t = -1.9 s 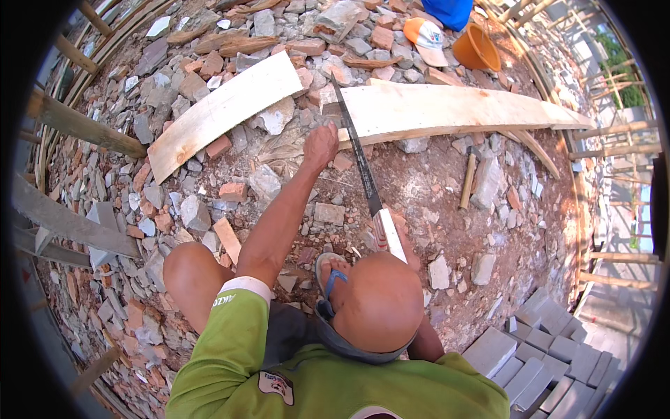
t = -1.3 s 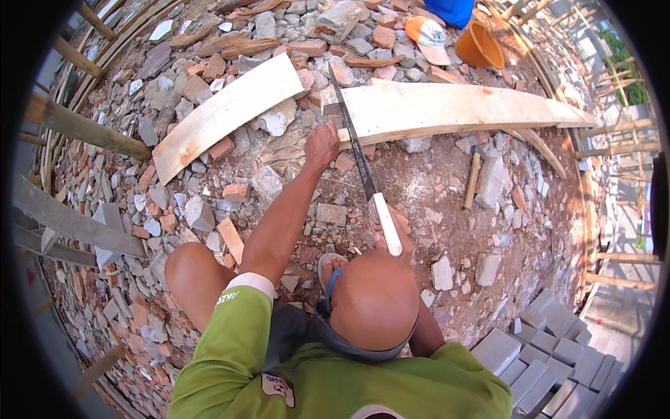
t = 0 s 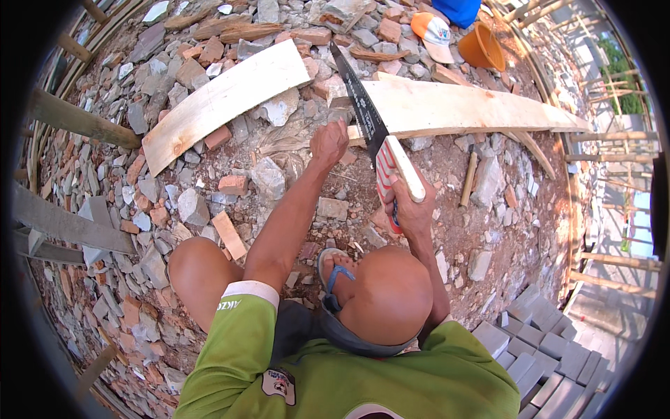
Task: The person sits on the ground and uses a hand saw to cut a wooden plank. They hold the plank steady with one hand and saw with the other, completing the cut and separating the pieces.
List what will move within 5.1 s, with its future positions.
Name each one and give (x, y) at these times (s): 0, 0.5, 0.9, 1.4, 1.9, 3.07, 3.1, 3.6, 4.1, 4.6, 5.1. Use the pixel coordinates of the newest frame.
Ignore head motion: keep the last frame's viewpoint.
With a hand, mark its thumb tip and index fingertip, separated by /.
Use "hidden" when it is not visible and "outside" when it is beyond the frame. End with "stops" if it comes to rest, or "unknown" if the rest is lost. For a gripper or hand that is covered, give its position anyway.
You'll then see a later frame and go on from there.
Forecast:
hand saw with white and red handle: (379, 141) (378, 173) (386, 194) (383, 193) (378, 198) (370, 133) (370, 136) (367, 130) (372, 138) (366, 138) (361, 151)
long wooden plank with nailed battens: (461, 108) (459, 107) (456, 106) (456, 106) (460, 110) (479, 112) stops
left hand: (343, 117)/(336, 137) (336, 116)/(330, 135) (336, 116)/(330, 132) (334, 116)/(329, 134) (335, 118)/(330, 135) (304, 80)/(294, 85) (306, 84)/(296, 89) (339, 87)/(336, 88) (320, 76)/(320, 82) (323, 104)/(317, 109) (310, 130)/(297, 133)
right hand: (391, 178)/(395, 158) (389, 216)/(396, 193) (400, 245)/(410, 221) (393, 246)/(405, 222) (388, 253)/(400, 229) (377, 186)/(380, 174) (376, 186)/(379, 174) (374, 201)/(381, 188) (375, 204)/(385, 196) (369, 190)/(375, 171) (354, 187)/(368, 158)

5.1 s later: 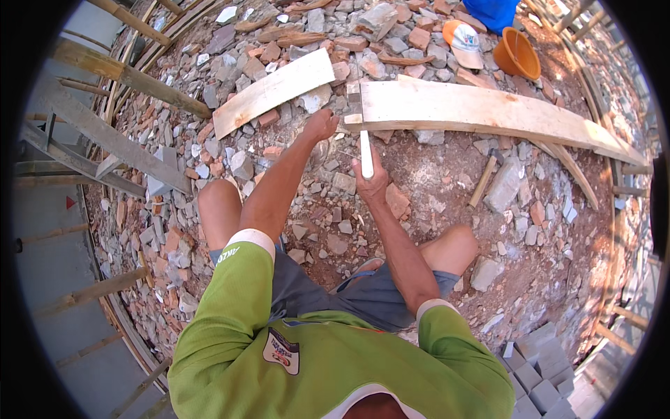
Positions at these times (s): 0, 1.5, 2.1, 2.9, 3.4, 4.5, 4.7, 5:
hand saw with white and red handle: (364, 134) (361, 119) (365, 122) (395, 89) (505, 266) (466, 255) stops
long wooden plank with nailed battens: (473, 109) (474, 106) (477, 108) (502, 118) (483, 112) (508, 96) (502, 95) (496, 94)
grey concrete chunk: (505, 185) (505, 185) (505, 185) (505, 185) (505, 185) (516, 180) (492, 151) (428, 120)
left hand: (337, 118)/(329, 119) (357, 90)/(353, 87) (358, 90)/(357, 94) (360, 92)/(359, 99) (348, 91)/(360, 96) (320, 46)/(346, 58) (318, 47)/(345, 59) (328, 50)/(355, 62)
right hand: (354, 161)/(371, 141) (358, 154)/(378, 142) (359, 160)/(375, 151) (374, 142)/(412, 121) (495, 273)/(515, 273) (499, 190)/(522, 196) (477, 168)/(503, 163) (422, 129)/(456, 115)

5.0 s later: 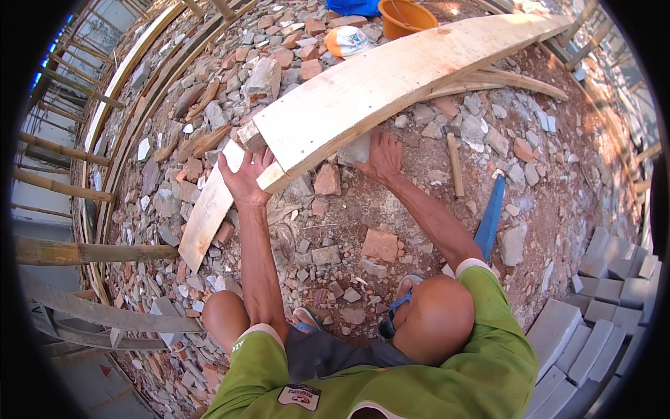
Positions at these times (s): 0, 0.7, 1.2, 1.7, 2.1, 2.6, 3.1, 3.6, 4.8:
hand saw with white and red handle: (486, 233) (486, 233) (506, 240) (268, 176) (274, 192) (294, 192) (285, 197) (280, 164) (301, 249)
long wooden plank with nailed battens: (396, 75) (395, 97) (382, 102) (395, 85) (383, 95) (396, 94) stops
left hand: (218, 153)/(254, 143) (282, 160)/(288, 160) (264, 156)/(253, 162) (283, 154)/(278, 152) (284, 154)/(279, 151) (271, 156)/(268, 154) (275, 154)/(277, 154) stops
right hand: (357, 161)/(379, 123) (470, 298)/(490, 287) (518, 286)/(526, 284) (348, 237)/(375, 190) (316, 238)/(321, 203) (320, 240)/(323, 203) (312, 245)/(314, 211) (295, 197)/(300, 170) (351, 300)/(353, 267)

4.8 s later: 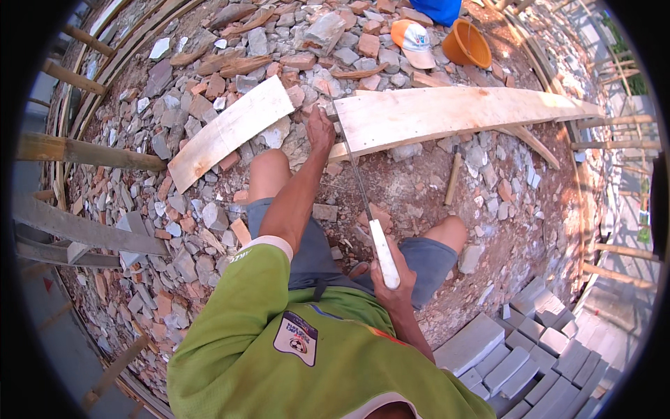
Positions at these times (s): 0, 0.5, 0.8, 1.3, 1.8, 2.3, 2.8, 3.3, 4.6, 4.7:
hand saw with white and red handle: (368, 212) (371, 213) (346, 126) (351, 141) (346, 137) (352, 144) (354, 157) (355, 157) (361, 150) (341, 118)
right hand: (374, 260)/(389, 236) (376, 254)/(390, 230) (349, 160)/(360, 139) (356, 186)/(366, 163) (351, 176)/(360, 154) (357, 186)/(368, 164) (362, 199)/(372, 175) (363, 199)/(372, 177) (367, 193)/(374, 173) (347, 152)/(353, 134)

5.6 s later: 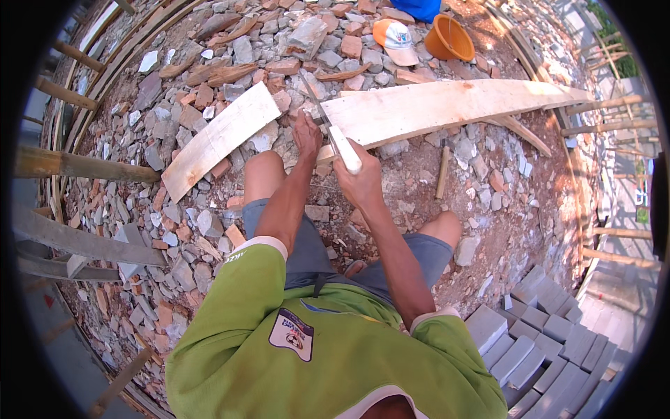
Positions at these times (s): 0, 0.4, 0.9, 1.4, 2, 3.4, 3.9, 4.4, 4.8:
hand saw with white and red handle: (329, 126) (355, 190) (354, 185) (346, 177) (310, 169) (346, 172) (341, 154) (342, 151) (360, 200)
right hand: (339, 160)/(342, 143) (369, 235)/(375, 212) (366, 230)/(375, 204) (359, 219)/(367, 194) (337, 216)/(339, 184) (355, 201)/(359, 178) (356, 196)/(360, 175) (355, 192)/(357, 173) (373, 243)/(377, 215)

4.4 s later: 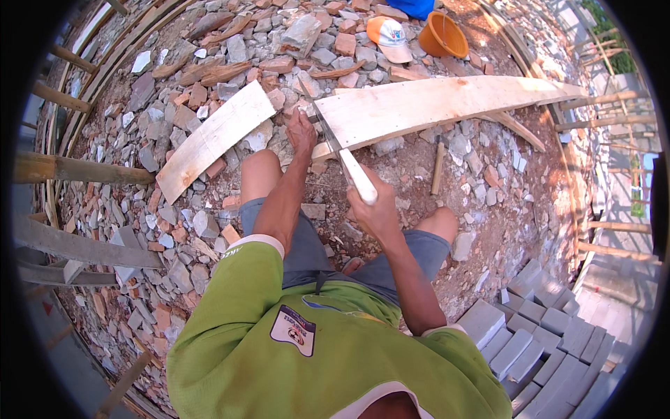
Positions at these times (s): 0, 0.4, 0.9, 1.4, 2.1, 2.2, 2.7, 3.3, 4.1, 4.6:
hand saw with white and red handle: (337, 149) (356, 197) (354, 196) (353, 196) (315, 113) (317, 131) (318, 129) (362, 191) (318, 114) (318, 114)
left hand: (304, 112)/(305, 115) (298, 109)/(298, 109) (293, 112)/(291, 109) (295, 110)/(295, 111) (297, 109)/(298, 113) (294, 115)/(293, 116) (292, 111)/(293, 114) (294, 105)/(294, 108) (299, 110)/(301, 112) (299, 108)/(300, 110)
right hand: (351, 189)/(353, 170) (371, 240)/(375, 212) (371, 246)/(375, 219) (368, 243)/(372, 216) (329, 151)/(330, 135) (330, 169)/(332, 150) (331, 166)/(333, 149) (371, 233)/(377, 206) (322, 141)/(326, 129) (325, 143)/(327, 130)

